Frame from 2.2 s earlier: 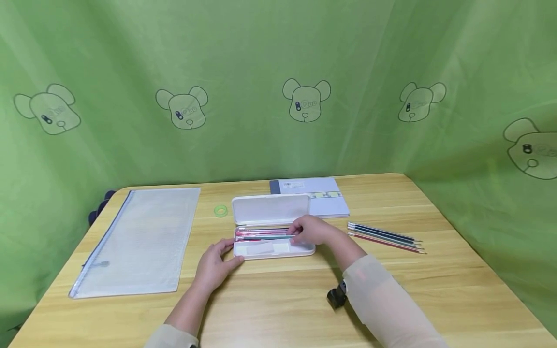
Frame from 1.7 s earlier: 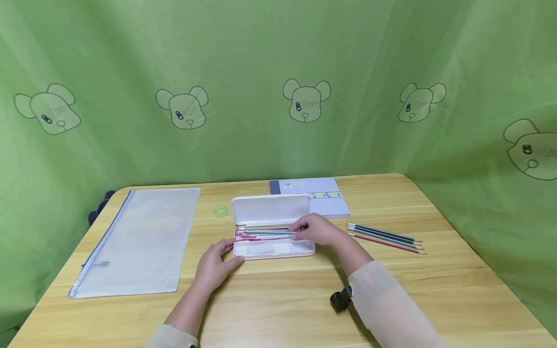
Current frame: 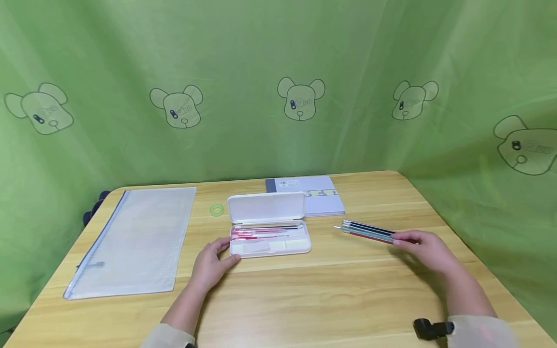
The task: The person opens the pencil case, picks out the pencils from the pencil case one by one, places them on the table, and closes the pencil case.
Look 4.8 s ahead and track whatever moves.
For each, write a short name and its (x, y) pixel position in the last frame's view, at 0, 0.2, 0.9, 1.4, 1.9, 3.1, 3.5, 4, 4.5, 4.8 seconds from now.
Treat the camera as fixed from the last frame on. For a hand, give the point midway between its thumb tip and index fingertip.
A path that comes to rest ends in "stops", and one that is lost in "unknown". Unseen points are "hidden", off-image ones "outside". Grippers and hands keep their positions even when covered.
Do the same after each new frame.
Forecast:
light teal pencil: (370, 236) (377, 238) (382, 244) stops
right hand: (402, 238) (408, 241) (412, 249) (410, 248) (408, 246) (333, 217) (310, 221) (303, 226) stops

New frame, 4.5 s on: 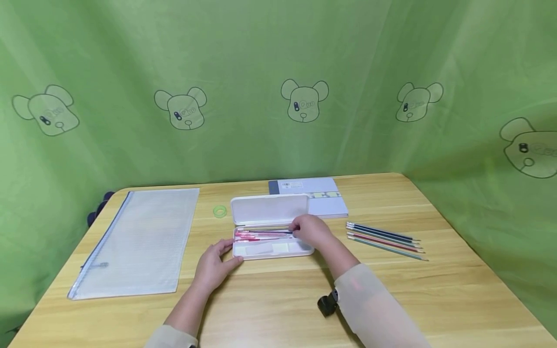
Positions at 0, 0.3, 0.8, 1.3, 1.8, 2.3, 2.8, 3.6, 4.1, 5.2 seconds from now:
dark navy pencil: (274, 231) (274, 231) (275, 231) (281, 229) (300, 226) (339, 231) (370, 241) (386, 251) stops
right hand: (305, 231) (304, 232) (304, 230) (309, 228) (329, 226) (366, 232) (398, 243) (414, 255) (415, 256) (378, 237)

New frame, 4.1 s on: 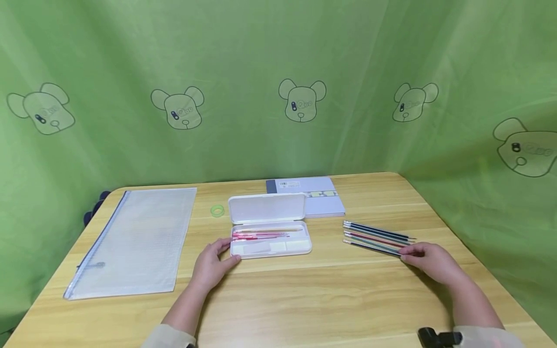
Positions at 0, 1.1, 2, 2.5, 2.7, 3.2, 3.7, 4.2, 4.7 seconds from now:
right hand: (411, 254) (374, 236) (315, 221) (300, 225) (299, 228) (300, 229) (297, 229) (299, 228) (309, 226)

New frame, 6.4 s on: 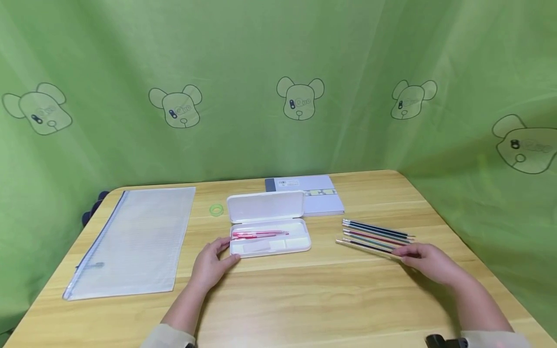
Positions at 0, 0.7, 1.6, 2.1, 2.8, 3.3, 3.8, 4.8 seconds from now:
tan wooden pencil: (374, 250) (380, 257) (388, 259) stops
right hand: (407, 255) (413, 261) (348, 218) (321, 195) (316, 200) (318, 223) (317, 229) (318, 231)

